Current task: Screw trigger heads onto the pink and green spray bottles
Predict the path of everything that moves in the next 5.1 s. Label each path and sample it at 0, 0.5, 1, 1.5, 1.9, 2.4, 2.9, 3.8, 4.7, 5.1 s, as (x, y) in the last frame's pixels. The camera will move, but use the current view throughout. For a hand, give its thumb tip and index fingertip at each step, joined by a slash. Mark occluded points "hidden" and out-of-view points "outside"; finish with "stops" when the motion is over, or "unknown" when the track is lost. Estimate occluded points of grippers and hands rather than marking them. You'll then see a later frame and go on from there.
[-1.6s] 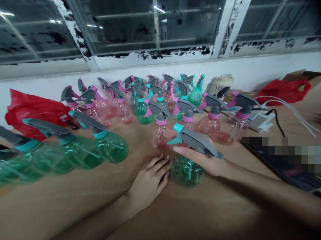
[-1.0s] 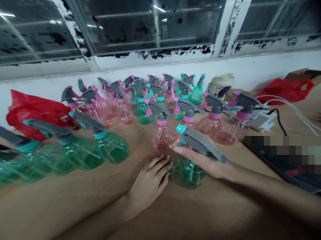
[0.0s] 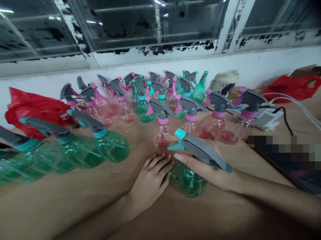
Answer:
green spray bottle: (193, 170) (192, 171) (192, 171) (193, 171) (192, 171) (193, 171) (193, 171) (193, 173) (185, 174) (150, 172)
left hand: (169, 174)/(175, 165) (170, 173)/(174, 167) (169, 173)/(175, 164) (169, 173)/(175, 166) (169, 173)/(174, 169) (168, 174)/(175, 168) (169, 174)/(176, 167) (168, 171)/(175, 168) (185, 202)/(175, 162) (150, 194)/(141, 161)
right hand: (177, 158)/(172, 153) (175, 161)/(172, 156) (176, 159)/(169, 150) (179, 158)/(172, 149) (177, 158)/(174, 153) (177, 157)/(177, 157) (178, 159)/(171, 147) (177, 157)/(173, 152) (190, 189)/(188, 151) (144, 193)/(148, 157)

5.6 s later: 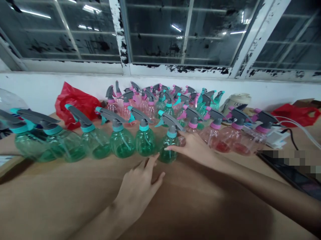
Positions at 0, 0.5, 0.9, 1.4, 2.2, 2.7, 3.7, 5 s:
green spray bottle: (170, 141) (168, 135) (168, 132) stops
pink spray bottle: (191, 130) (191, 130) (191, 130) (191, 130) (205, 149) (231, 170) hidden (227, 149)
left hand: (159, 173)/(159, 158) (156, 173)/(163, 165) (161, 174)/(168, 166) (185, 173)/(187, 165) (188, 172)/(183, 155) (227, 187)/(222, 152) (213, 193)/(211, 160) (201, 180)/(198, 161)
right hand: (167, 147)/(170, 132) (164, 138)/(170, 125) (190, 139)/(188, 134) unknown

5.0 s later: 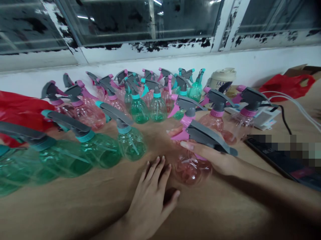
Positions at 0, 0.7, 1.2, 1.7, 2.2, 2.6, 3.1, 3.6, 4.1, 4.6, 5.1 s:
pink spray bottle: (194, 160) (197, 159) (199, 162) (195, 163) (194, 165) (193, 166) (194, 166) (193, 166) (194, 167) (197, 167) (198, 167)
right hand: (182, 145)/(173, 135) (186, 147)/(177, 145) (184, 154)/(178, 147) (180, 155)/(180, 154) (181, 155)/(169, 143) (181, 151)/(182, 154) (182, 155)/(172, 140) (181, 153)/(174, 144) (184, 151)/(178, 150) (184, 153)/(177, 143) (184, 154)/(174, 139)

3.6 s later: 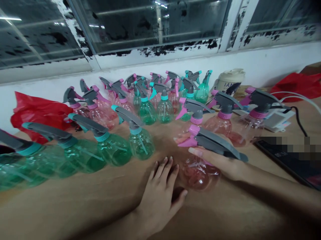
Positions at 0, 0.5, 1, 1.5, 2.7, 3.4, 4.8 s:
right hand: (190, 152)/(183, 144) (193, 150)/(187, 150) (193, 152)/(186, 143) (193, 153)/(183, 139) (193, 152)/(188, 148) (193, 151)/(186, 146) (210, 180)/(214, 146)

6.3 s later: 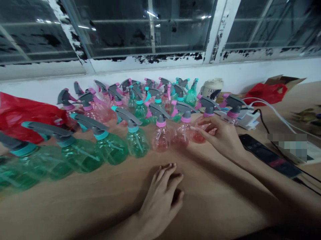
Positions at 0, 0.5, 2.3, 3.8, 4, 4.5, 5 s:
pink spray bottle: (184, 129) (185, 128) (209, 160) (200, 143) (200, 142) (200, 146) (201, 143)
left hand: (178, 192)/(184, 179) (170, 176)/(177, 170) (195, 191)/(187, 156) (185, 179)/(182, 160) stops
right hand: (196, 130)/(198, 125) (180, 134)/(188, 119) (200, 147)/(191, 143) (191, 133)/(186, 130) (192, 132)/(187, 132) (193, 134)/(190, 137) (191, 133)/(186, 134)

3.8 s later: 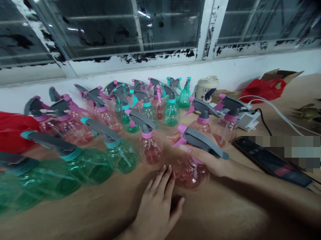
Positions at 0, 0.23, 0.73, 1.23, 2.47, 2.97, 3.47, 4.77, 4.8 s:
right hand: (182, 149)/(175, 144) (183, 147)/(177, 146) (186, 148)/(182, 150) (181, 149)/(177, 148) unknown

